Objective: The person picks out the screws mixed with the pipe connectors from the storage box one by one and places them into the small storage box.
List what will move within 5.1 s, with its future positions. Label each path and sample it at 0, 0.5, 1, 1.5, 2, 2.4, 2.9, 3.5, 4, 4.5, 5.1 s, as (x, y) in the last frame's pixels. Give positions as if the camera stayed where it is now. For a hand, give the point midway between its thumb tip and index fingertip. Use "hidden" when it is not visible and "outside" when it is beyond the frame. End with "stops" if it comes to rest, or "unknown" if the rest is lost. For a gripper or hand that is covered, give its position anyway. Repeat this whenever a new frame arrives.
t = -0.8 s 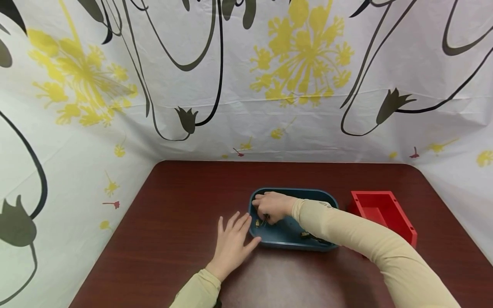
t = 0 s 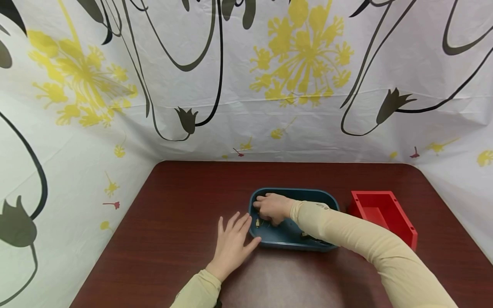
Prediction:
thin metal screw: hidden hidden hidden hidden (297, 203) (317, 200) (345, 199) (376, 208) (374, 218) hidden hidden
right hand: (276, 224) (275, 224) (276, 220) (284, 209) (306, 201) (325, 199) (354, 200) (385, 210) (384, 220) (382, 224) (380, 203)

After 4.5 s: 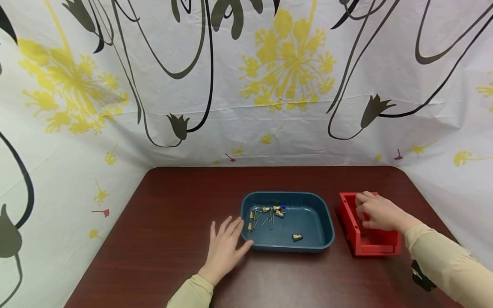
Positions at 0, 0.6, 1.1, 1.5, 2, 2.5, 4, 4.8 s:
right hand: (368, 223) (365, 203) (344, 188) (312, 184) (280, 196) (267, 211) (264, 222) (265, 223)

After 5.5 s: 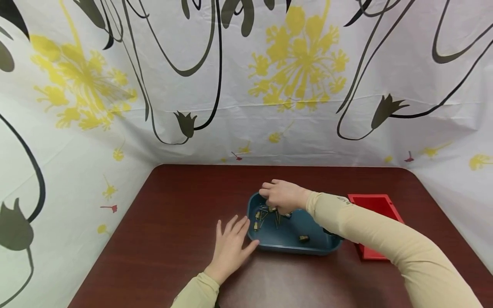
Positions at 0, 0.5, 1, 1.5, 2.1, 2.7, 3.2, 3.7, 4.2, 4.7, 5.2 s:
thin metal screw: hidden hidden hidden (343, 201) (373, 210) hidden hidden hidden (370, 231) (370, 231) hidden
right hand: (278, 207) (294, 198) (318, 196) (351, 200) (379, 210) (381, 219) (376, 226) (372, 233) (379, 215) (350, 190) (301, 194)

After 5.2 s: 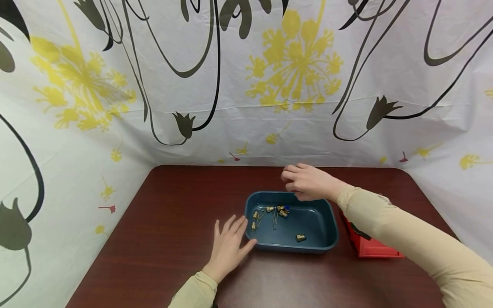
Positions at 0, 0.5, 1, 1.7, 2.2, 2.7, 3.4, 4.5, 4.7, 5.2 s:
right hand: (298, 194) (274, 210) (271, 221) (273, 226) (272, 225) (273, 216) (293, 198) (353, 194) (364, 198) (379, 218)

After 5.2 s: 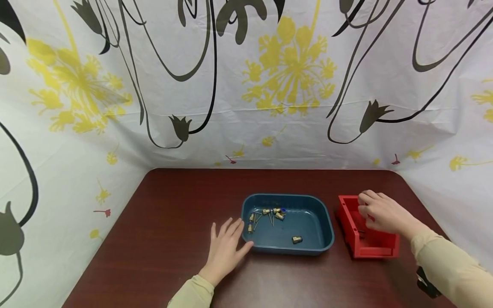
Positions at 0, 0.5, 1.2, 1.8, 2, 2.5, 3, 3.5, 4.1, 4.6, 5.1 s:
right hand: (372, 218) (370, 226) (372, 221) (348, 196) (333, 190) (297, 190) (274, 204) (261, 217) (261, 225) stops

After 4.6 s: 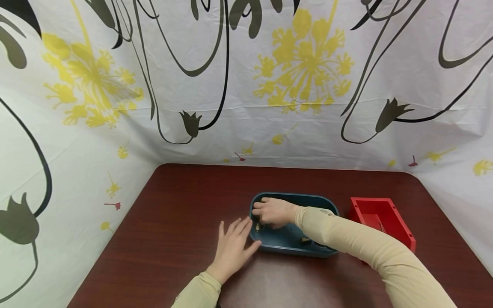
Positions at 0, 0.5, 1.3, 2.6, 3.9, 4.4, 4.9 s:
right hand: (269, 225) (269, 227) (276, 220) (359, 199) (379, 226) (380, 232) (373, 207)

